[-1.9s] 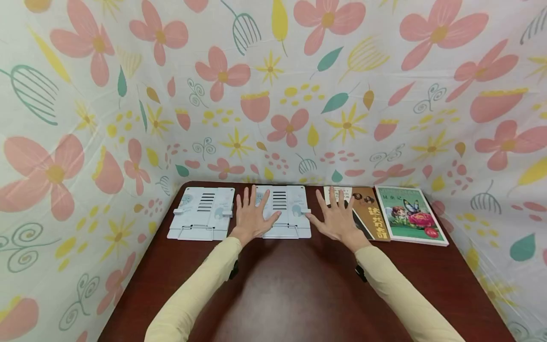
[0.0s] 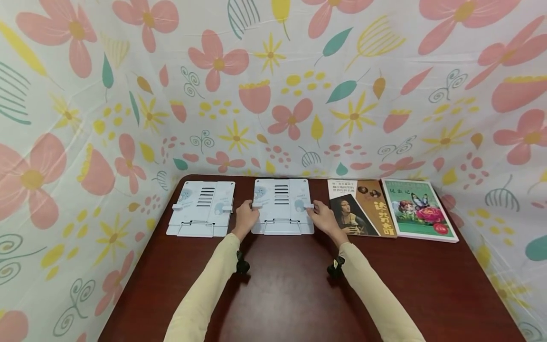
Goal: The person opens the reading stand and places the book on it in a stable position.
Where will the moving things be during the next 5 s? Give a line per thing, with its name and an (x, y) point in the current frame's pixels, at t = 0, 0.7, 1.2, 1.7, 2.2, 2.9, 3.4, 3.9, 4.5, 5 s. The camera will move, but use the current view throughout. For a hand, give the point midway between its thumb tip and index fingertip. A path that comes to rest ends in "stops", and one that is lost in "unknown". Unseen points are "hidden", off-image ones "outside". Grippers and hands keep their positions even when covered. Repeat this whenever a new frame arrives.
pale blue folding reading stand: (282, 205) (284, 216) (285, 231) (284, 238) (284, 238) (284, 237) (284, 236) (285, 236) (287, 234) (287, 251)
left hand: (263, 204) (264, 219) (264, 232) (259, 230) (265, 214) (266, 215) (266, 214) (264, 210) (264, 199) (254, 228)
right hand: (320, 204) (322, 219) (323, 238) (326, 249) (315, 268) (314, 267) (314, 268) (331, 225) (333, 202) (338, 234)

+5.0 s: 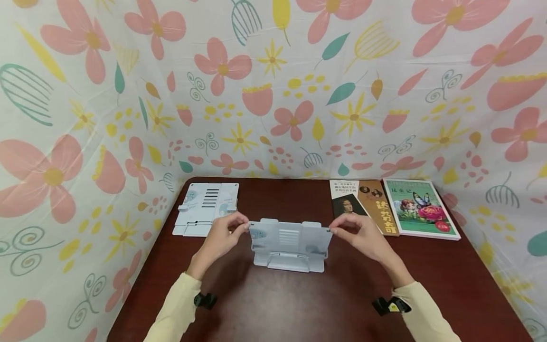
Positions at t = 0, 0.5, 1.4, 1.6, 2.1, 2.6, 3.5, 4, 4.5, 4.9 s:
pale blue folding reading stand: (290, 244) (287, 248) (276, 244) (276, 244) (277, 248) (279, 248) (292, 250) (295, 250) stops
left hand: (258, 225) (256, 227) (283, 190) (285, 189) (286, 190) (290, 189) (313, 196) (318, 197) (318, 195) (312, 196)
right hand: (340, 230) (338, 244) (278, 262) (279, 262) (315, 263) (318, 264) stops

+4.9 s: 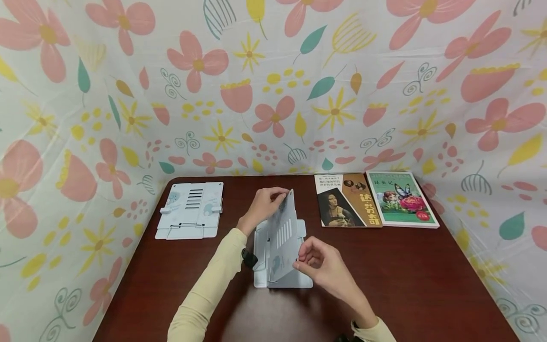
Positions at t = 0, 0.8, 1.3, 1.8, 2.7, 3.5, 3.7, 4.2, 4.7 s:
pale blue folding reading stand: (281, 246) (276, 242) (269, 240) (259, 235) (255, 227) (258, 221) (259, 219) (242, 233) (242, 233)
left hand: (296, 193) (290, 193) (281, 192) (269, 193) (253, 197) (249, 204) (249, 205) (250, 197) (355, 221)
right hand: (305, 261) (310, 258) (316, 251) (318, 242) (320, 218) (320, 197) (320, 194) (331, 186) (384, 205)

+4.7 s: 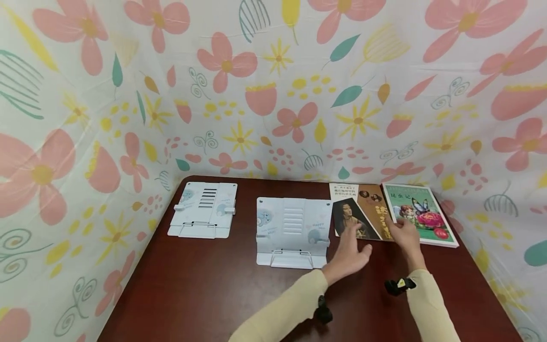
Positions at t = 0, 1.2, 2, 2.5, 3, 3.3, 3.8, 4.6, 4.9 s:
pale blue folding reading stand: (292, 231) (292, 231) (292, 231) (292, 231) (292, 231) (292, 231) (292, 231) (292, 231) (303, 264)
brown and white book with portrait cover: (362, 210) (375, 202) (374, 198) (331, 190) (304, 193) (300, 198) (296, 207) (295, 224) (295, 226)
left hand: (373, 232) (365, 216) (335, 206) (296, 203) (278, 209) (275, 212) (273, 223) (271, 235) (268, 244)
right hand: (402, 218) (401, 229) (394, 224) (363, 208) (343, 206) (340, 211) (335, 220) (333, 233) (337, 243)

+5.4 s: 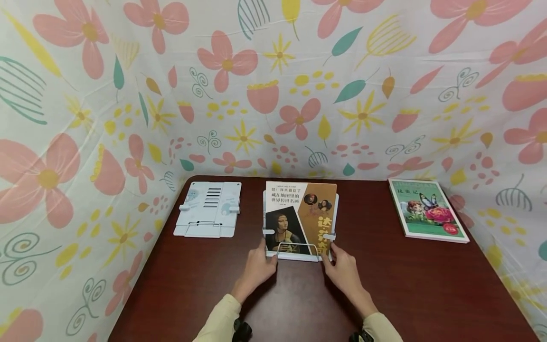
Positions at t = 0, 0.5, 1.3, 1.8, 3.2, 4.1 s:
pale blue folding reading stand: (298, 256) (299, 241) (300, 224) (300, 219) (333, 219) (334, 220)
brown and white book with portrait cover: (299, 219) (302, 206) (303, 191) (303, 187) (338, 187) (339, 187)
left hand: (280, 246) (282, 232) (284, 217) (285, 213) (314, 216) (187, 217)
right hand: (335, 249) (333, 236) (334, 220) (335, 215) (367, 220) (262, 225)

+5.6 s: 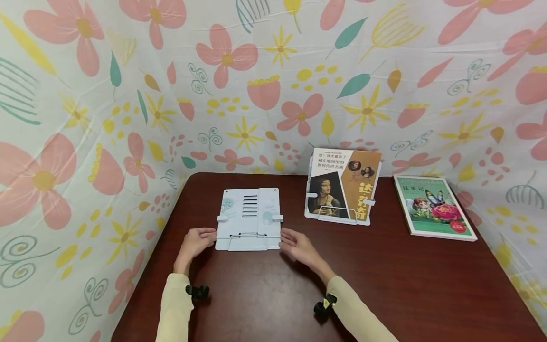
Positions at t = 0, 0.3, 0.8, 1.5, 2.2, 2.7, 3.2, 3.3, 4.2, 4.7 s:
pale blue folding reading stand: (250, 218) (263, 224) (276, 232) stops
left hand: (224, 233) (238, 243) (248, 249) (256, 210) stops
right hand: (290, 236) (307, 242) (320, 253) (306, 262) stops

